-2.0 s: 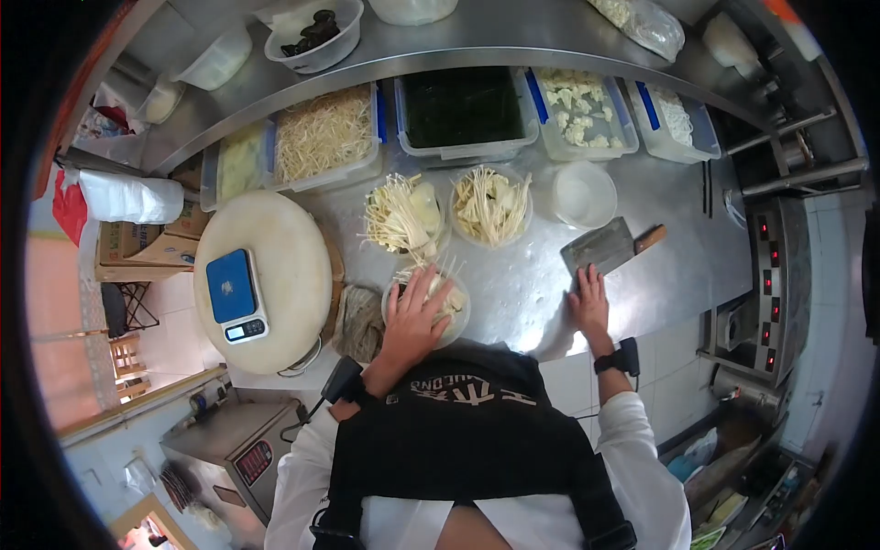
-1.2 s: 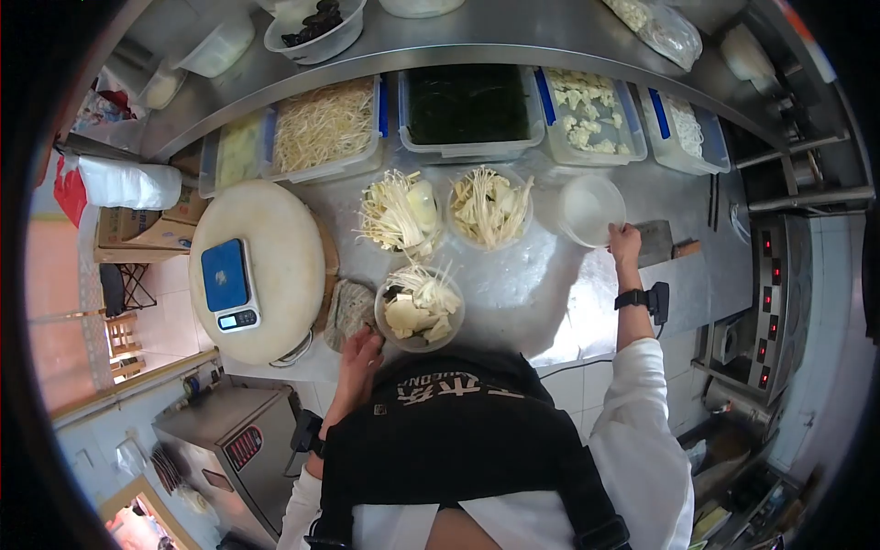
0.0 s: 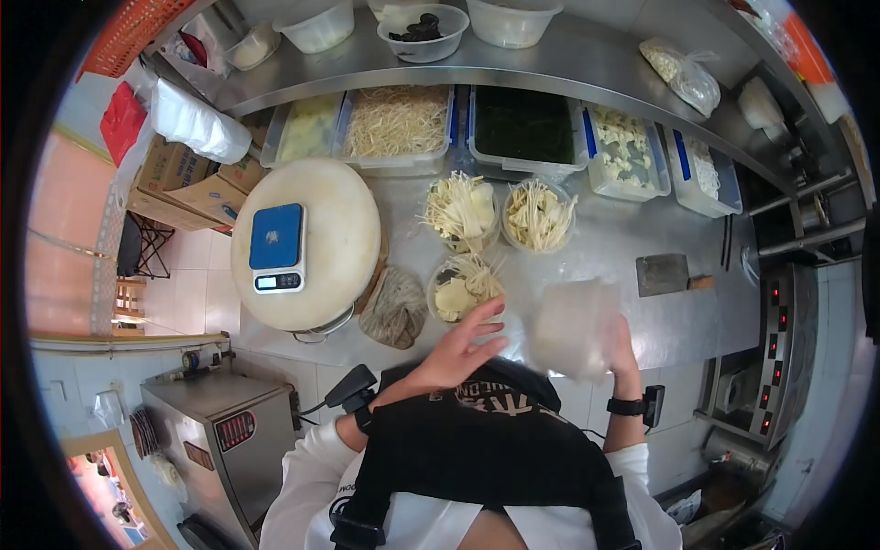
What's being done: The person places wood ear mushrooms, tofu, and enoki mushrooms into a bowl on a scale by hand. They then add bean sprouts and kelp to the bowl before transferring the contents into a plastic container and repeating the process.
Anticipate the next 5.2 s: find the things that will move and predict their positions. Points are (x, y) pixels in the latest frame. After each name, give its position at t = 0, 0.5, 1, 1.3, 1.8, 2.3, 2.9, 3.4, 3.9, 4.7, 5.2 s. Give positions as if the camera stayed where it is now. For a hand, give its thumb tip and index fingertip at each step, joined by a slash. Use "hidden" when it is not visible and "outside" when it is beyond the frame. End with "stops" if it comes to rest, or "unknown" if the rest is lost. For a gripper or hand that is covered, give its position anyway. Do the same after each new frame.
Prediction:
clear round plastic container: (571, 330) (528, 349) (537, 348) (532, 348) (539, 330) (549, 329) (555, 317) (483, 260) (575, 323) (543, 304) (624, 283)
clear round plastic container: (583, 330) (543, 353) (552, 352) (548, 352) (563, 348) (580, 360) (578, 341) (586, 319) (552, 292) stops
left hand: (500, 346)/(500, 305) (516, 378)/(504, 310) (526, 400)/(513, 299) (523, 400)/(510, 298) (508, 377)/(503, 290) (521, 370)/(518, 291) (535, 364)/(522, 291) (462, 302)/(431, 249) (543, 363)/(538, 319) (498, 371)/(506, 359) (462, 387)/(467, 374)
right hand: (593, 321)/(590, 305) (567, 328)/(572, 317) (570, 318)/(579, 304) (566, 315)/(575, 301) (588, 316)/(598, 305) (598, 320)/(611, 310) (605, 314)/(615, 308) (608, 321)/(611, 318) (610, 331)/(611, 304) (576, 309)/(582, 306) (622, 299)/(617, 294)

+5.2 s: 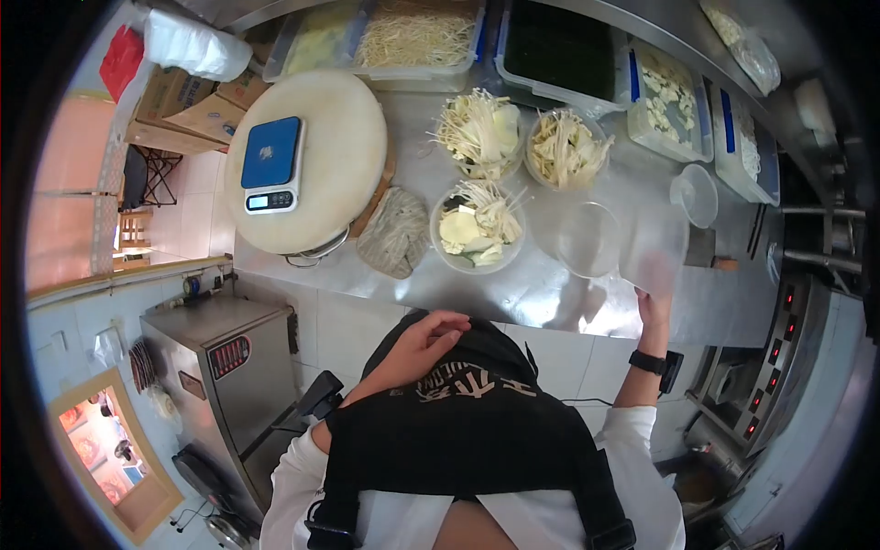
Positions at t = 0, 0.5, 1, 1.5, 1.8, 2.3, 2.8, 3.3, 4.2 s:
clear round plastic container: (653, 245) (325, 168) (246, 158) stops
left hand: (456, 335)/(465, 320) (306, 296)/(317, 284) (219, 235)/(226, 229) (231, 221)/(234, 222) (234, 221)/(236, 221) (232, 220)/(235, 220) (253, 246)/(251, 221) (264, 237)/(267, 208) (248, 240)/(244, 215)
right hand: (649, 263)/(644, 256) (355, 169)/(354, 153) (276, 138)/(289, 125) (257, 67)/(275, 54) (304, 56)/(329, 43) (294, 78)/(298, 65) (300, 75)/(303, 72) (300, 69)/(302, 69) (299, 38)/(302, 38)

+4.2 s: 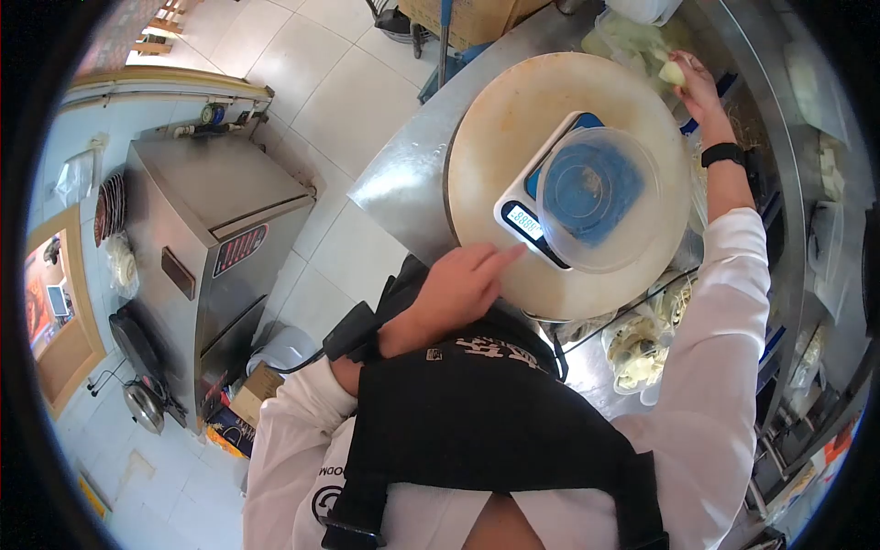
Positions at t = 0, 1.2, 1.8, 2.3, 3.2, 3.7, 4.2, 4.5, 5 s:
handful of pale yellow slices: (672, 73) (693, 84) (583, 199) (583, 199) (583, 199) (583, 199) (583, 199) (583, 199) hidden
handful of bean sprouts: hidden hidden hidden hidden (747, 195) (746, 205) (712, 240) (583, 186) (593, 197)
left hand: (494, 276)/(518, 247) (462, 307)/(498, 282) (515, 301)/(528, 299) (524, 295)/(527, 292) stops
right hand: (678, 53)/(674, 50) (713, 86)/(710, 85) (679, 207)/(675, 180) (705, 173)/(722, 169) (762, 188)/(765, 180) (760, 202)/(758, 195) (740, 238)/(728, 207) (585, 189)/(592, 160) (632, 228)/(616, 183)

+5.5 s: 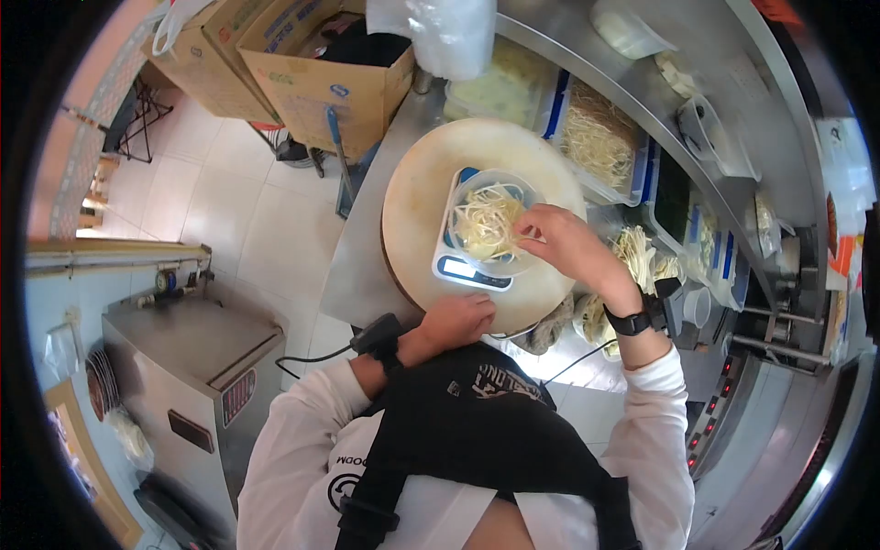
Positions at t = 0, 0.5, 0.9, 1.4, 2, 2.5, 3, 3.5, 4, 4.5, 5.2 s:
bunch of green kelp strips: hidden hidden (647, 213) (674, 215) (730, 217) (556, 206) (497, 236) stops
handful of cauliflower florets: hidden hidden hidden hidden hidden hidden hidden hidden hidden (693, 264) (732, 261)
left hand: (488, 319)/(484, 317) (491, 318)/(489, 318) (487, 318)/(487, 318) (487, 318)/(489, 318) (492, 320)/(491, 319) (436, 295)/(444, 300) (434, 281)/(448, 280) (497, 346)/(508, 352) (622, 359)/(628, 363) (642, 346)/(647, 348) (631, 357)/(637, 359)
right hand: (528, 241)/(529, 231) (701, 234)/(699, 230) (645, 217)/(651, 207) (690, 209)/(685, 211) (775, 218)/(766, 216) (614, 208)/(597, 194) (567, 220)/(554, 206) (736, 348)/(736, 338) (708, 278)/(710, 270) (701, 272)/(702, 258) (733, 267)/(732, 260)

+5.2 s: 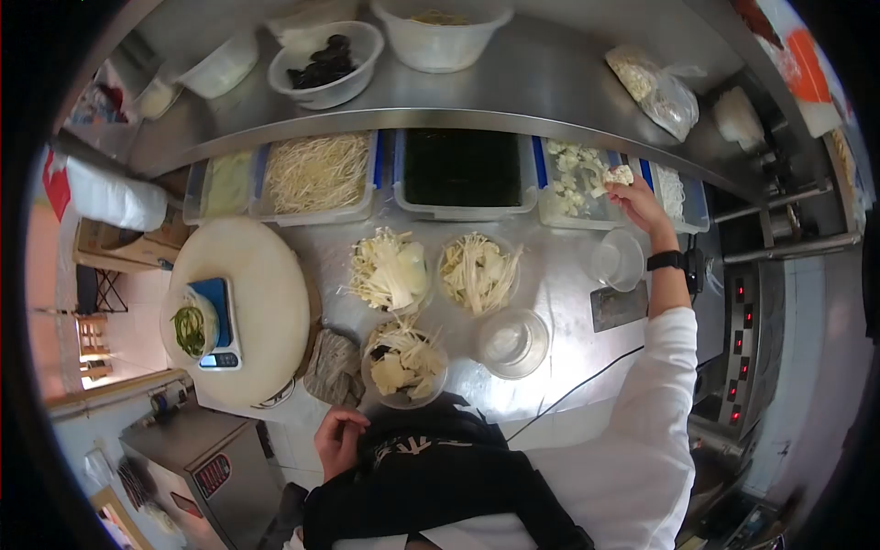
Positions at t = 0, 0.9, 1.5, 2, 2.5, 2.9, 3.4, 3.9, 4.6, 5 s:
handful of cauliflower florets: (617, 176) (180, 319) stops
handful of black wood ear mushrooms: hidden hidden hidden (336, 64) (359, 43) (340, 57) (289, 29) (187, 309) stops
left hand: (353, 419)/(359, 421) (214, 428)/(215, 428) (210, 414)/(212, 414) (223, 410)/(227, 410) (229, 413)/(232, 413) (229, 419)/(231, 417) (205, 404)/(207, 403) (161, 360)/(155, 347) (182, 381)/(186, 377) (179, 375)/(184, 374)
right hand: (608, 188)/(606, 177) (160, 343)/(144, 324) unknown

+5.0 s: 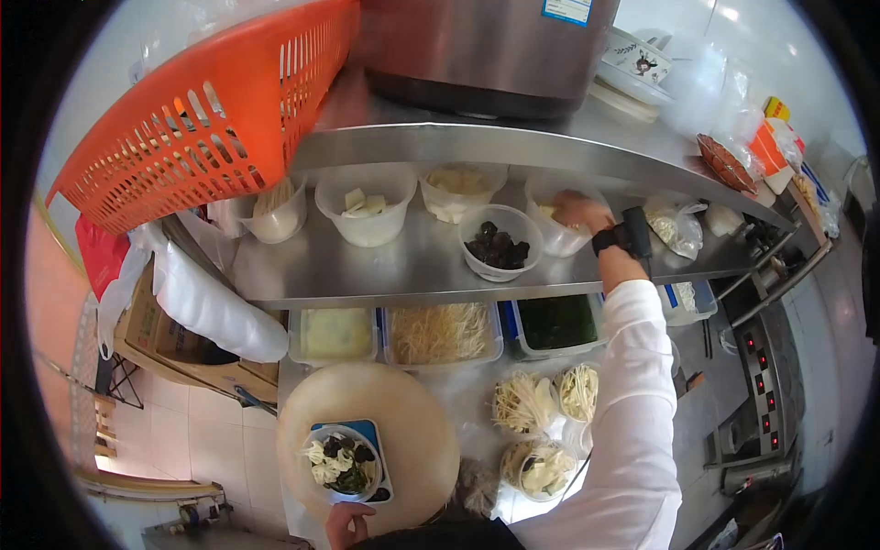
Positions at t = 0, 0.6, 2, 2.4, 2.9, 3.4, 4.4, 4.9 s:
bunch of tofu skin strips: (553, 212) (570, 193) (585, 236) (375, 421) (329, 467) (345, 462) (338, 463) (338, 463)
left hand: (354, 514)/(367, 511) (360, 518)/(373, 517) (340, 519)/(349, 517) (299, 503)/(302, 495) (300, 497)/(290, 479) (328, 479)/(326, 472) (377, 511)/(367, 507) (329, 519)/(328, 518)
right hand: (557, 218)/(555, 200) (580, 171)/(585, 171) (600, 197)/(589, 194) (338, 409)/(319, 407) (326, 466)/(309, 456) (291, 462)/(296, 469) (616, 159)/(608, 155) (578, 183)/(568, 173)

